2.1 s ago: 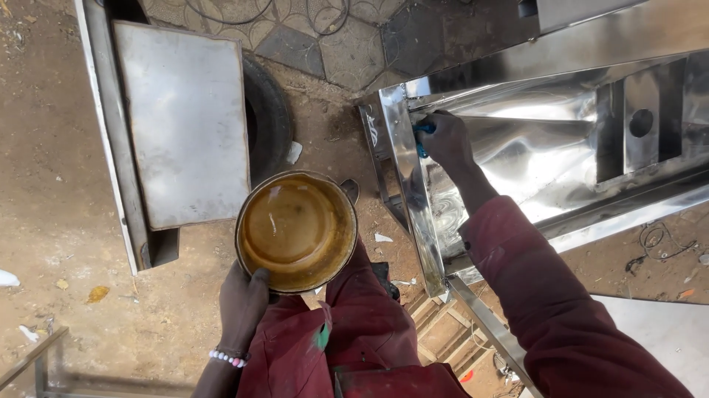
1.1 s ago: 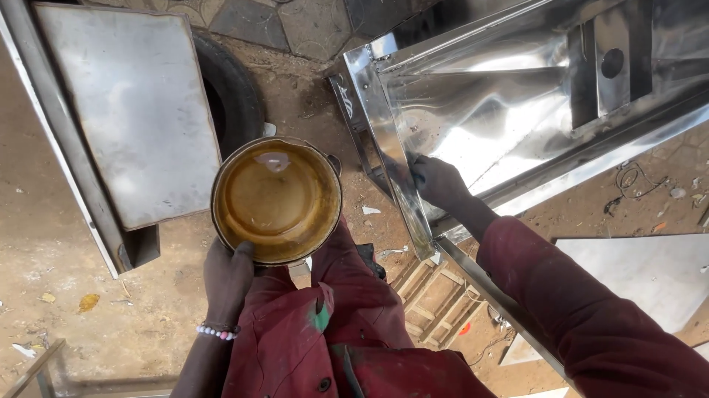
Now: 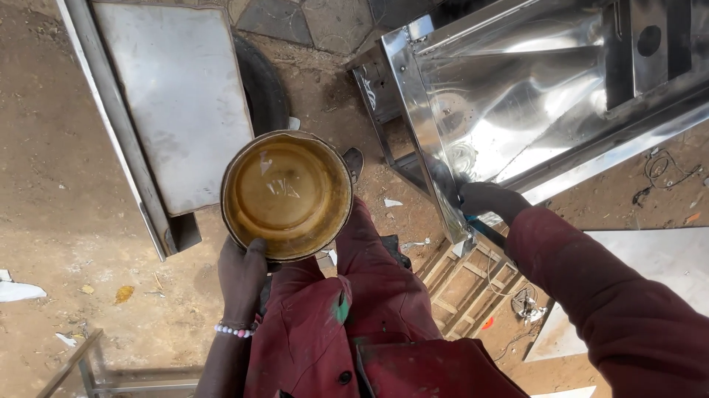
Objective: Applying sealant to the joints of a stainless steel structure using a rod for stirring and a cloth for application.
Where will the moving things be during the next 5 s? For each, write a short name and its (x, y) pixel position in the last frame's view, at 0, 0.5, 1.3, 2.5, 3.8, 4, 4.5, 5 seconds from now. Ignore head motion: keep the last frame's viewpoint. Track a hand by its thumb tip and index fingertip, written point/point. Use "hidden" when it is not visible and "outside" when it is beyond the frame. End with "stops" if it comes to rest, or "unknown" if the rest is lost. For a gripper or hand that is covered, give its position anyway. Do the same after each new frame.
round stained bucket: (287, 196) (290, 215) (333, 242) (346, 237) (352, 218) stops
blue cloth: (473, 221) hidden hidden (342, 224) (344, 213) (343, 216) (347, 222) (337, 225)
left hand: (257, 245)/(258, 243) (253, 262)/(254, 255) (288, 270)/(275, 242) (303, 263)/(291, 234) (309, 247)/(300, 226) (305, 246)/(300, 228) (311, 247)/(308, 235) (316, 246)/(314, 235)
right hand: (465, 209)/(467, 210) (446, 266)/(450, 262) (305, 235)/(312, 214) (318, 233)/(329, 217) (344, 187)/(334, 203) (337, 206)/(336, 194) (345, 192)/(340, 217) (336, 233)/(338, 207)

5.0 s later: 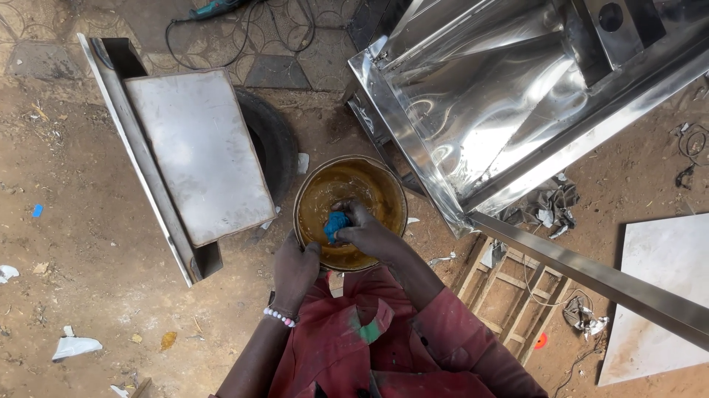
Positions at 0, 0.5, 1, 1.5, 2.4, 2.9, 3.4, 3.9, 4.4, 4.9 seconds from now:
round stained bucket: (350, 212) (346, 195) (322, 202) (317, 202) (311, 212) (307, 215) (302, 211) (314, 214) (297, 234) (303, 244)
blue cloth: (336, 226) (373, 152) (391, 68) (390, 86) (383, 76) (400, 88) (399, 93) (463, 185) hidden hidden
left hand: (315, 244)/(315, 237) (311, 233)/(312, 223) (293, 246)/(294, 238) (292, 246)/(296, 239) (285, 257)/(288, 249) (281, 260)/(284, 254) (279, 252)/(281, 249) (285, 252)/(286, 247) (267, 273)/(270, 266) (266, 282)/(270, 273)
right hand: (334, 232)/(335, 210) (380, 157)/(376, 133) (397, 63)/(402, 59) (394, 76)/(392, 73) (382, 70)/(393, 68) (398, 82)/(401, 79) (397, 88)/(404, 88) (462, 179)/(466, 182) (460, 197)/(465, 202) (452, 199)/(462, 202)

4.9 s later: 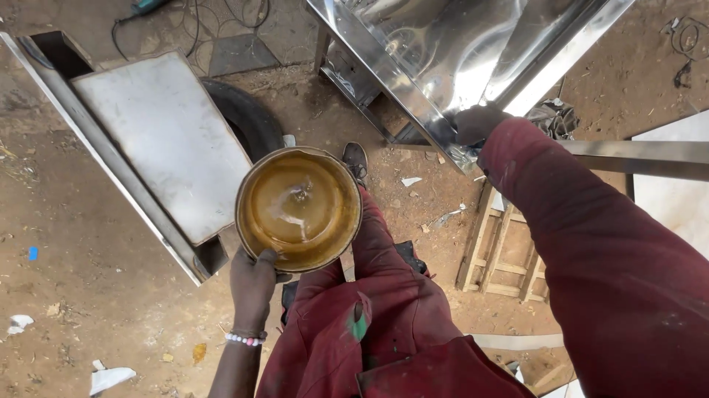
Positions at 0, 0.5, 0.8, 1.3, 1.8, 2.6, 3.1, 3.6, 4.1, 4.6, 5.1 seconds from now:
round stained bucket: (298, 209) (318, 243) (325, 246) (403, 258) (527, 284) (593, 254) (603, 184) (629, 125) (645, 90) (616, 110) (590, 137)
blue cloth: hidden hidden hidden (501, 251) (510, 237) (518, 224) (551, 174) (564, 143) (589, 138) (588, 148) (587, 158)
left hand: (268, 255)/(270, 246) (290, 287)/(291, 275) (300, 292)/(302, 282) (386, 298)/(370, 285) (496, 305)/(480, 291) (569, 275)/(538, 250) (572, 201)/(551, 178) (596, 162)/(568, 140) (632, 141)/(596, 125) (624, 160)/(569, 154) (606, 181)/(570, 175)
right hand: (447, 135)/(457, 136) (455, 144)/(468, 146) (464, 186)/(465, 179) (513, 260)/(506, 243) (497, 278)/(493, 258) (520, 236)/(518, 230) (555, 187)/(547, 181) (559, 153)/(567, 158) (591, 143)/(594, 145) (560, 142)/(580, 135) (584, 158)/(553, 158)

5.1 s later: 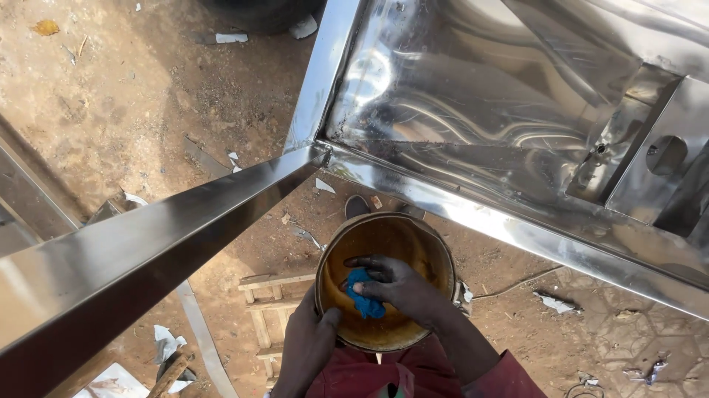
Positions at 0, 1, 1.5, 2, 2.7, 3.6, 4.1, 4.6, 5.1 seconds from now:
round stained bucket: (385, 282) (373, 273) (364, 271) (355, 267) (358, 265) (349, 265) (345, 261) (366, 268) (365, 271)
blue cloth: (362, 293) (360, 303) (416, 40) (383, 53) (348, 66) (331, 133) (350, 253) (352, 265) (354, 275)
left hand: (331, 317)/(336, 283) (327, 310)/(331, 294) (324, 315)/(324, 291) (314, 297)/(309, 274) (325, 313)/(324, 297) (316, 314)/(319, 298) (309, 307)/(314, 294) (327, 308)/(328, 284) (327, 314)/(329, 291)
right hand: (356, 284)/(355, 262) (356, 307)/(342, 274) (416, 48)/(427, 15) outside (364, 80)/(353, 72) (345, 132)/(342, 134) (359, 249)/(343, 237) (363, 283)/(359, 278) (364, 279)/(359, 266)

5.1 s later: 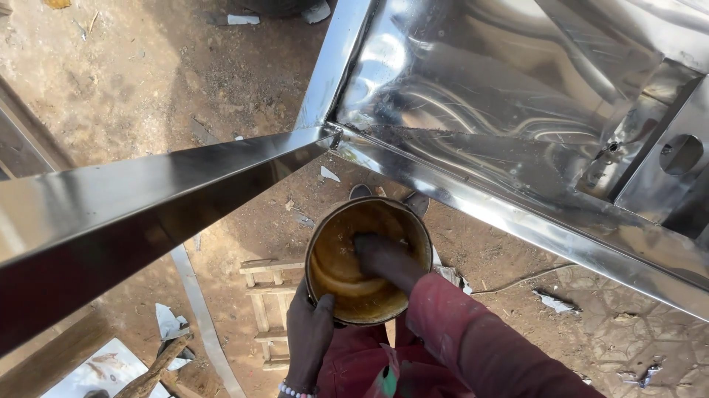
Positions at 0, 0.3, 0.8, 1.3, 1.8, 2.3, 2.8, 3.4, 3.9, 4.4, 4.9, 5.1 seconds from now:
round stained bucket: (368, 261) (363, 265) (363, 257) (353, 249) (345, 243) (344, 237) (339, 236) (335, 235) (329, 239) (335, 250) stops
blue cloth: (356, 265) (357, 270) (350, 261) (344, 251) (334, 233) (330, 256) (346, 113) (346, 131) (337, 129) (327, 126) (317, 123) (330, 126)
left hand: (328, 301)/(330, 279) (325, 306)/(332, 290) (327, 298)/(331, 285) (319, 291)/(325, 280) (313, 283)/(317, 272) (310, 273)/(315, 263) (307, 272)/(308, 261) (302, 268)/(303, 260) (301, 275)/(302, 263) (306, 284)/(307, 273) stops
right hand: (366, 269)/(361, 256) (344, 270)/(350, 268) (328, 232)/(352, 259) (331, 248)/(333, 237) (319, 231)/(334, 246) (325, 249)/(320, 243) (348, 115)/(349, 100) (339, 122)/(342, 118) (344, 126)/(343, 121) (340, 119)/(344, 120) (329, 125)/(318, 122) (352, 135)/(331, 127)

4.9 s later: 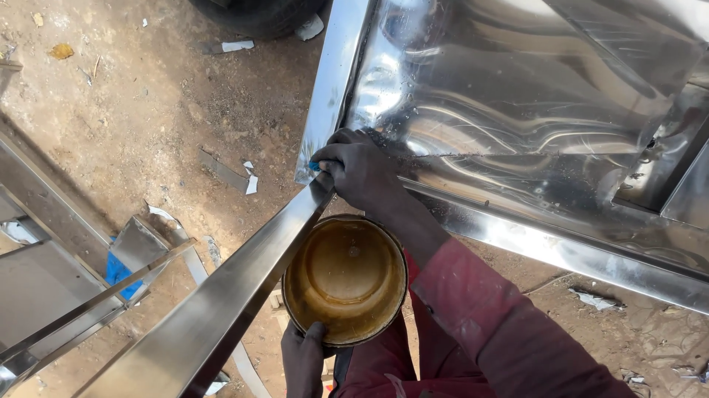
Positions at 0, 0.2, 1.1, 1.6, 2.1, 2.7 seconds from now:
round stained bucket: (345, 281) (346, 284) (351, 279) (359, 287) (353, 286) (349, 280)
blue cloth: (316, 166) (330, 167) hidden hidden (334, 267) (330, 265)
right hand: (328, 166)/(317, 163) (355, 174)/(331, 167) (356, 268)/(347, 265) (351, 293)/(362, 293) (321, 273)/(333, 281) (325, 266)/(330, 279)

